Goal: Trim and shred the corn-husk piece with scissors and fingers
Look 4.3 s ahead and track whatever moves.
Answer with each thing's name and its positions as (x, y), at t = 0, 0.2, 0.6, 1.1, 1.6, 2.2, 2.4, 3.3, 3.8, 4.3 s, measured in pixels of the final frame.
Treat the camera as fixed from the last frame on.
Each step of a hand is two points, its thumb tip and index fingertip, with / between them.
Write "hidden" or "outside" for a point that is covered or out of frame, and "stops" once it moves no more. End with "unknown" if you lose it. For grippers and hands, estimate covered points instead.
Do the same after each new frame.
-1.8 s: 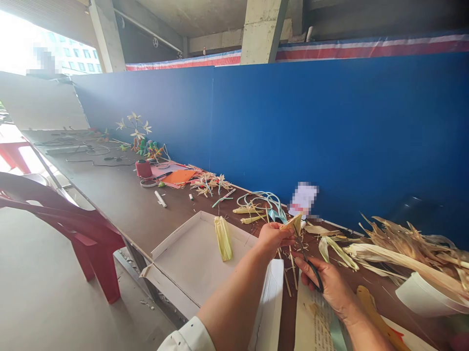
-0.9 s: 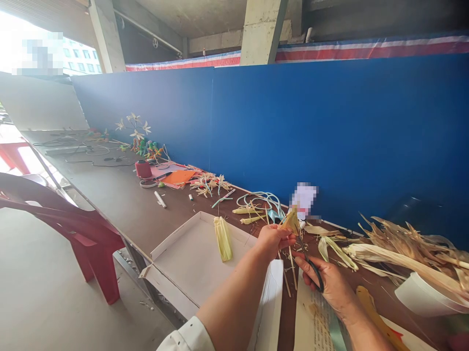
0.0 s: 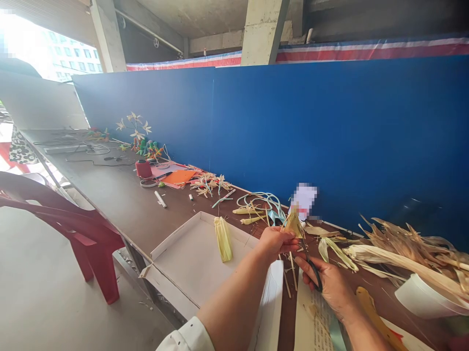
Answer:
pale yellow corn-husk piece: (293, 223) (293, 224) (295, 225) (290, 222) (290, 223) (293, 225) (293, 226) (294, 231) (295, 234) (297, 234)

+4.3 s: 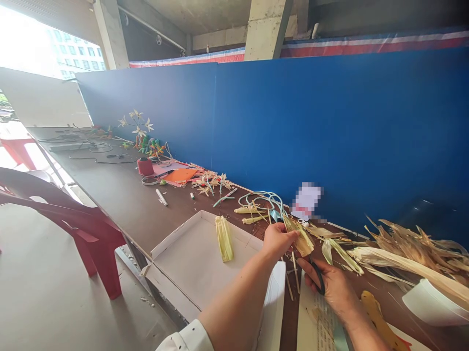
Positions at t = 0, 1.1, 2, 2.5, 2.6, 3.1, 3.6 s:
pale yellow corn-husk piece: (300, 235) (309, 236) (305, 233) (308, 235) (308, 235) (311, 237) (288, 217)
black-handled scissors: (311, 262) (339, 256) (340, 256) (341, 256) (341, 256) (341, 256) (320, 257)
left hand: (299, 233)/(297, 235) (307, 244)/(302, 247) (309, 244)/(304, 245) (311, 245)/(305, 247) (311, 246)/(306, 247) (316, 251)/(311, 252) (292, 226)/(287, 232)
right hand: (297, 264)/(301, 270) (318, 253)/(320, 243) (318, 252)/(318, 244) unknown

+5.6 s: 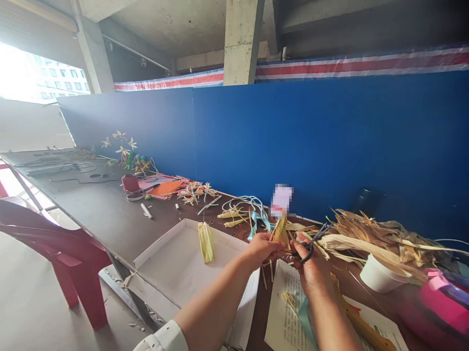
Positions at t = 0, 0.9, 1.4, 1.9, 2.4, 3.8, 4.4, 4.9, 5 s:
pale yellow corn-husk piece: (281, 232) (262, 218) (256, 215) (258, 217) (261, 220) stops
black-handled scissors: (311, 244) (287, 252) (275, 257) (276, 256) (279, 253) stops
left hand: (290, 244)/(283, 247) (270, 226)/(264, 232) (261, 220)/(257, 227) (265, 224)/(262, 229) (269, 228)/(264, 232) (271, 230)/(269, 231) stops

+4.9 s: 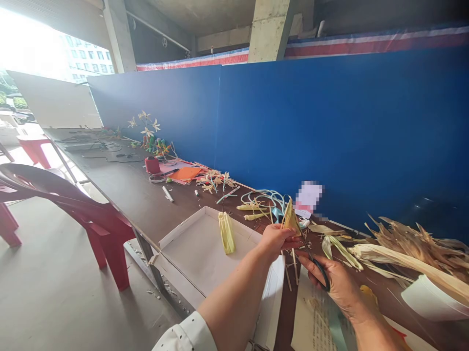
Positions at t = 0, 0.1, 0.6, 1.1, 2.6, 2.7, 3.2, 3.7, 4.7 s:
pale yellow corn-husk piece: (290, 218) (291, 219) (295, 223) (295, 223) (295, 224) stops
left hand: (300, 229)/(297, 231) (301, 231)/(297, 232) (302, 236)/(300, 237) (303, 236)/(300, 237) (300, 239)/(298, 240) (298, 240)/(296, 240) (303, 243)/(299, 244) (302, 241)/(296, 241) (300, 234)/(295, 236)

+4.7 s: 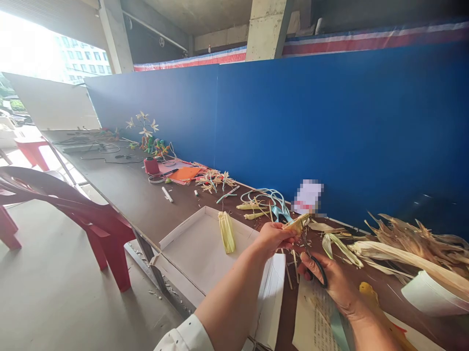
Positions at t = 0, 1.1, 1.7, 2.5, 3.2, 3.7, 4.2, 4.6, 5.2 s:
right hand: (301, 254)/(293, 254) (298, 259)/(304, 268) (298, 259)/(294, 255) (299, 258)/(293, 255) (299, 258)/(295, 255) (297, 258)/(293, 257) (299, 256)/(295, 256) (298, 259)/(294, 256) (299, 260)/(298, 261)

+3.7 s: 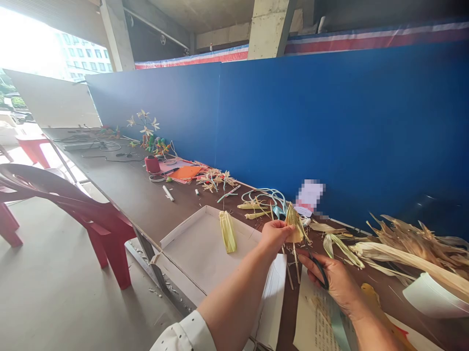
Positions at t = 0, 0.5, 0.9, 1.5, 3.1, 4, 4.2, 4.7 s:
pale yellow corn-husk piece: (295, 223) (297, 227) (298, 228) (301, 231) (299, 230) (302, 229) (307, 236) (311, 240)
black-handled scissors: (311, 255) (313, 255) (312, 255) (312, 256) (313, 257) (336, 251) (341, 250) (347, 249)
left hand: (299, 225)/(290, 229) (302, 226)/(293, 231) (304, 229)/(294, 231) (307, 231)/(298, 233) (308, 230)/(300, 236) (304, 232)/(296, 234) (307, 240)/(301, 241) (310, 244)/(305, 244)

